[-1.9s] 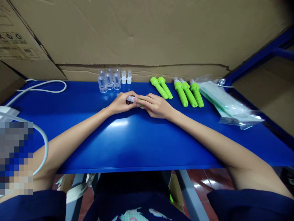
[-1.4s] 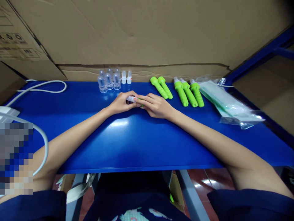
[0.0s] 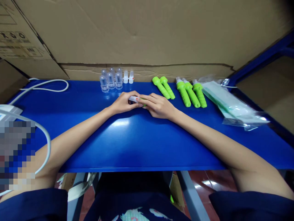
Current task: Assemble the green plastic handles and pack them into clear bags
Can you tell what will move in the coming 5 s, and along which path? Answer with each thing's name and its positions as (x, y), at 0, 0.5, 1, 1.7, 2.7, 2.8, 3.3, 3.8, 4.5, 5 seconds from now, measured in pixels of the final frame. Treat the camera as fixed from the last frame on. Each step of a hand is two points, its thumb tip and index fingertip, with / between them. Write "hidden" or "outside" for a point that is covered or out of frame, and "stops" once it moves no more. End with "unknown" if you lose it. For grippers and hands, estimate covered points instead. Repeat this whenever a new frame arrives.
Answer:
green handle with clear tip: (141, 102) (141, 102) (142, 102) (160, 86) (176, 90) (175, 90) (176, 91) stops
green plastic handle: (161, 87) (161, 87) (161, 87) (161, 87) (161, 87) (161, 87) (158, 87) (153, 89) (145, 87) (141, 87)
left hand: (144, 105)/(141, 100) (143, 105)/(141, 100) (144, 105)/(141, 100) (139, 93)/(134, 82) (137, 92)/(139, 89) (137, 93)/(139, 91) (136, 95)/(139, 95) stops
right hand: (145, 106)/(135, 100) (145, 106)/(135, 99) (145, 105)/(136, 99) (156, 90)/(153, 79) (171, 85)/(172, 79) (172, 87)/(172, 81) (161, 87)/(162, 86) (152, 96)/(152, 87) (144, 94)/(143, 84) (141, 94)/(140, 84)

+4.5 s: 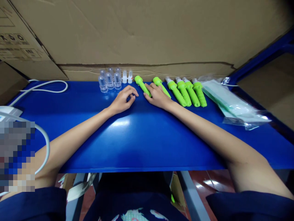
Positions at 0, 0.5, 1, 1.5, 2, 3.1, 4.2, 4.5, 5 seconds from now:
green plastic handle: (143, 87) (140, 87) (139, 88) (136, 90) (138, 91) (138, 89) (139, 89) (140, 91) (139, 94)
white nozzle with clear cap: (130, 77) (130, 77) (125, 80) (120, 88) (121, 88) (122, 86) (123, 86) (124, 88) (125, 96)
left hand: (134, 97)/(138, 97) (134, 96)/(138, 96) (124, 91)/(126, 84) (124, 89)/(119, 82) (127, 88)/(123, 85) (126, 84)/(121, 84) (133, 92)/(124, 84) (135, 94)/(124, 78) (137, 98)/(128, 93)
right hand: (143, 94)/(143, 84) (140, 94)/(139, 84) (140, 93)/(138, 86) (144, 93)/(137, 88) (148, 93)/(140, 89) stops

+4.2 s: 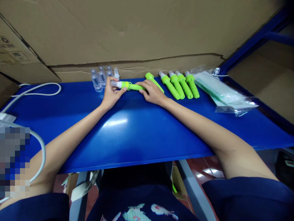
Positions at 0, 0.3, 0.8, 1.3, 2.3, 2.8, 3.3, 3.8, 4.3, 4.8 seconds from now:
green plastic handle: (133, 87) (134, 88) (134, 92) (134, 91) (134, 92) (134, 93) (134, 93) (134, 95) (132, 99) (135, 100)
white nozzle with clear cap: (116, 84) (117, 86) (119, 93) (118, 93) (120, 94) (120, 95) (120, 95) (121, 96) (123, 99) (125, 99)
left hand: (127, 90)/(118, 82) (129, 91)/(117, 76) (132, 95)/(123, 91) (132, 93)/(125, 89) (131, 96)/(126, 82) (131, 98)/(131, 89) (130, 97)/(130, 90) (131, 100)/(128, 87) (134, 105)/(131, 83) (135, 107)/(132, 83)
right hand: (139, 91)/(134, 86) (137, 92)/(134, 86) (137, 92)/(134, 88) (137, 92)/(134, 87) (137, 93)/(134, 88) (137, 94)/(134, 90) (137, 95)/(134, 90) (135, 96)/(125, 92) (134, 102)/(124, 103) (132, 106)/(125, 103)

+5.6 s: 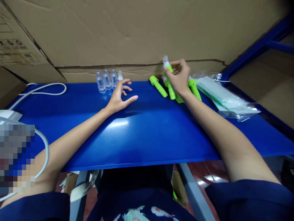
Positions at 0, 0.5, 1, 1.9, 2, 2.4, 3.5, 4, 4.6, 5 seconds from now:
green plastic handle: (172, 75) (166, 90) stops
green plastic handle: (159, 87) (159, 87) (159, 87) (151, 86) (149, 87) (143, 89) (125, 74) (132, 87) (124, 71) (120, 70)
white nozzle with clear cap: (166, 62) (157, 75) (160, 75) (157, 78) stops
left hand: (137, 99)/(130, 81) (137, 98)/(132, 83) (137, 98)/(133, 85) (135, 97)/(134, 86) (135, 96)/(134, 87) (131, 95)/(133, 89) (128, 94)/(132, 88) (128, 94)/(131, 89) (128, 93)/(131, 93) (128, 93)/(132, 93)
right hand: (166, 67)/(167, 65) (154, 76)/(157, 76) (157, 77)/(160, 77) (150, 86)/(152, 83) (148, 90)/(149, 85) (143, 94)/(142, 86) (129, 78)/(127, 74) (136, 91)/(134, 87) (124, 74)/(122, 75) (121, 75)/(119, 71)

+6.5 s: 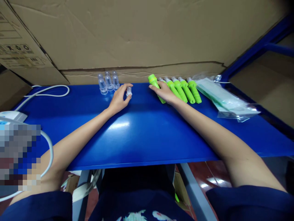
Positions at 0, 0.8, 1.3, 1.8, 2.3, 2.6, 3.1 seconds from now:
green plastic handle: (157, 88) (145, 95) (145, 96) (143, 96) (143, 95) (143, 95) (142, 97)
left hand: (130, 96)/(133, 87) (132, 90)/(127, 87) (136, 95)/(132, 92) (134, 92)/(132, 90) (134, 92)/(132, 89) (137, 96)/(135, 90) (140, 101)/(134, 93)
right hand: (150, 85)/(153, 89) (142, 99)/(142, 96) (142, 100)/(140, 92) (140, 99)/(136, 90) (140, 98)/(138, 86) (139, 99)/(138, 89) (139, 101)/(136, 91)

